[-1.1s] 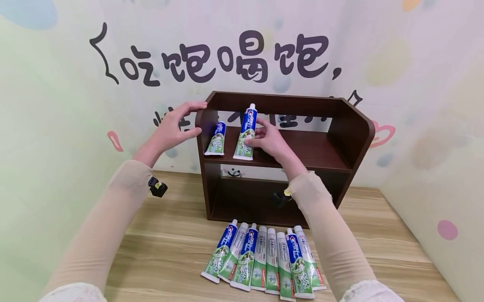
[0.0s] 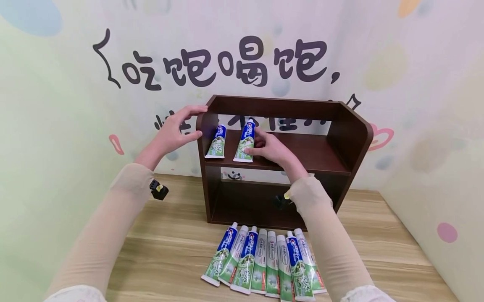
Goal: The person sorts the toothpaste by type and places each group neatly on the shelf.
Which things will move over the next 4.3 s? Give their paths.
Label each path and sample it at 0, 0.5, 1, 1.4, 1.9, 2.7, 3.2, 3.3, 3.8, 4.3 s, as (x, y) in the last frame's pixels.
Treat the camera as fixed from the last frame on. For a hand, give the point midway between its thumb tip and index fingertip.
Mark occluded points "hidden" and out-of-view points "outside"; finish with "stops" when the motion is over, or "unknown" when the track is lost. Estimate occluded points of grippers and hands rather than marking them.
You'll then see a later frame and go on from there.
right hand: (248, 138) (247, 141) (247, 142) (246, 142) (246, 142) (246, 142) (250, 131) (250, 129) (256, 123) (261, 130)

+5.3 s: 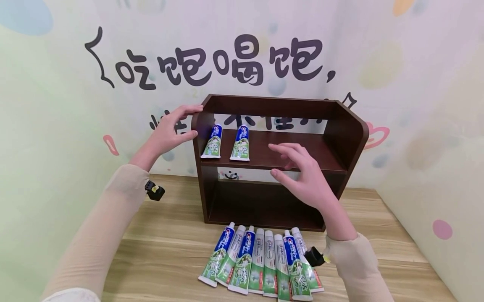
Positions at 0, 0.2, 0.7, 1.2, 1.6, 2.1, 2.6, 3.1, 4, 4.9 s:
right hand: (270, 160) (272, 170) (281, 197) (289, 219) (289, 230) (287, 242) (287, 252) (288, 255) (290, 253) (293, 253)

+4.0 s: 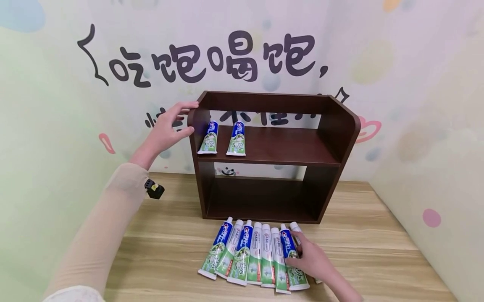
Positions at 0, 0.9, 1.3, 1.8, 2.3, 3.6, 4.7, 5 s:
blue and green toothpaste tube: (291, 257) (293, 255) (292, 244) (293, 232) (294, 227) (296, 197) (286, 165) (284, 158)
right hand: (286, 246) (290, 245) (290, 234) (292, 222) (293, 218) (295, 191) (285, 160) (284, 154)

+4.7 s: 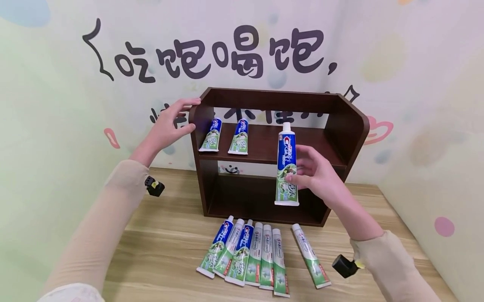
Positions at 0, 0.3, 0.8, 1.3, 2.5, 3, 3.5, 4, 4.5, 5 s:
blue and green toothpaste tube: (287, 166) (285, 159) (283, 145) (281, 133) (275, 134) (275, 137) (275, 139) stops
right hand: (288, 161) (287, 154) (285, 141) (283, 128) (277, 125) (272, 133) stops

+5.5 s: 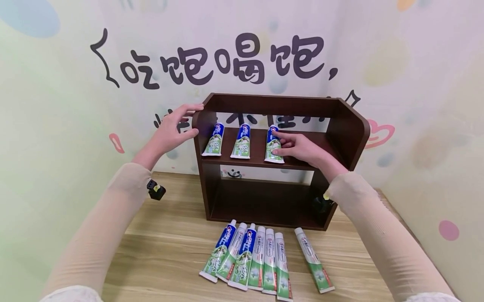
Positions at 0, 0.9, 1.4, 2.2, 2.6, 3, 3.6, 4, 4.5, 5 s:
right hand: (272, 140) (272, 140) (272, 132) (252, 152) (246, 172) (246, 190) (244, 210) (244, 220) (243, 229) (243, 236)

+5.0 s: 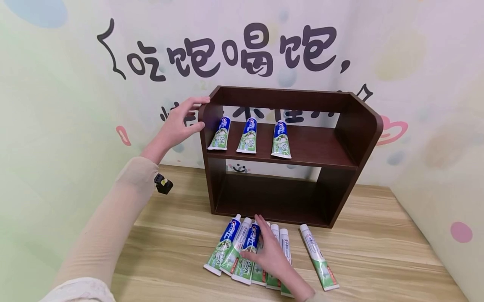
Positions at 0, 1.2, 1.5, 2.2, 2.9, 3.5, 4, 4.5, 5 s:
silver and green toothpaste tube: (261, 255) (273, 254) stops
silver and green toothpaste tube: (275, 256) (285, 256) stops
silver and green toothpaste tube: (286, 261) (297, 260) stops
right hand: (248, 232) (260, 243) (255, 241) (246, 241) (244, 240) (246, 239) (245, 240) (245, 248) (248, 246)

